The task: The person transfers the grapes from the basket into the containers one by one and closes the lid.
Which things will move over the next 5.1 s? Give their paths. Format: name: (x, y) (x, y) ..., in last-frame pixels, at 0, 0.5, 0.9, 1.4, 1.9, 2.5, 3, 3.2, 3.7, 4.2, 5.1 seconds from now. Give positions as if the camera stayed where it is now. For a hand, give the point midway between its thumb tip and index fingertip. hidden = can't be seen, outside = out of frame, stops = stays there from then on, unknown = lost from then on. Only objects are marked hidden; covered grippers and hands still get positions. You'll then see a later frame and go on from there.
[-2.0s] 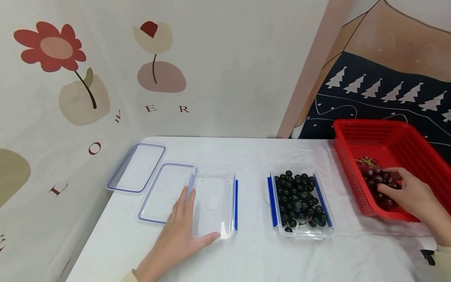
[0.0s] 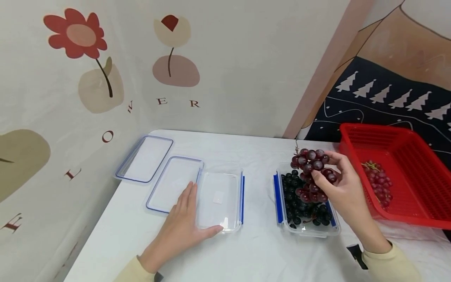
dark red grape bunch: (314, 175) (291, 180) (268, 185) (240, 189) (221, 199) (213, 214) (208, 217) (211, 216) (213, 215) (214, 214) (217, 209)
right hand: (313, 163) (288, 168) (263, 174) (233, 179) (212, 190) (201, 215) (195, 218) (199, 208) (215, 211) (216, 209) (269, 186)

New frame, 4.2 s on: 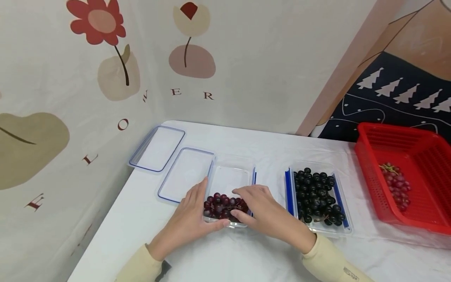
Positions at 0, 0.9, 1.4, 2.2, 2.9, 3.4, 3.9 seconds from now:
right hand: (227, 203) (283, 183) (245, 195) (218, 202) (221, 202) stops

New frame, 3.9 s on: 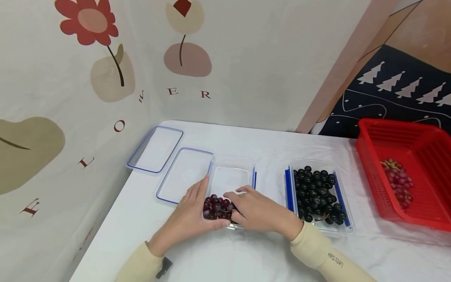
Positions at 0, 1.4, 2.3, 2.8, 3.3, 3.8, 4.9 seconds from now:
right hand: (222, 204) (233, 193) (281, 172) (315, 164) (342, 162) (363, 162) (390, 161)

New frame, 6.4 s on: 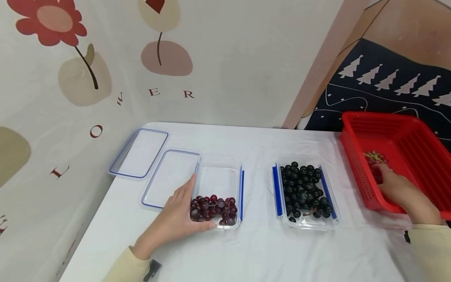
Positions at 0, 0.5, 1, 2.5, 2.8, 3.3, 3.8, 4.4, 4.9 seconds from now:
pink grape bunch with green stem: hidden hidden (375, 170) (293, 162) (274, 170) (246, 175) (217, 182) (207, 187) (202, 189)

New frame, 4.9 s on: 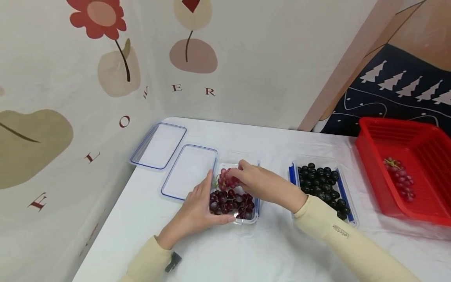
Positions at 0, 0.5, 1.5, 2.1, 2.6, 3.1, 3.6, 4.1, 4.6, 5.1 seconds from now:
pink grape bunch with green stem: (229, 179) (229, 179) (227, 180) (223, 188) (221, 189) (218, 189) (225, 186) (228, 186) (228, 186) (232, 186)
right hand: (230, 183) (231, 183) (215, 178) (213, 192) (209, 192) (205, 193) (216, 191) (224, 191) (228, 193) (232, 191)

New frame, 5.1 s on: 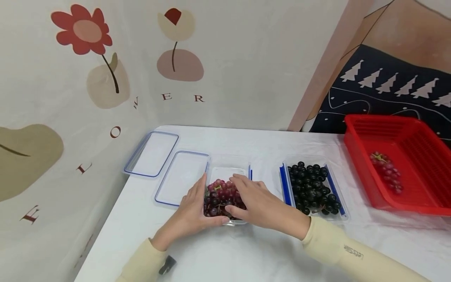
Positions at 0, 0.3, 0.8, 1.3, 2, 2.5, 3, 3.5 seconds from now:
right hand: (222, 193) (230, 186) (248, 177) (270, 168) (307, 157) (324, 153) (350, 147) (362, 147)

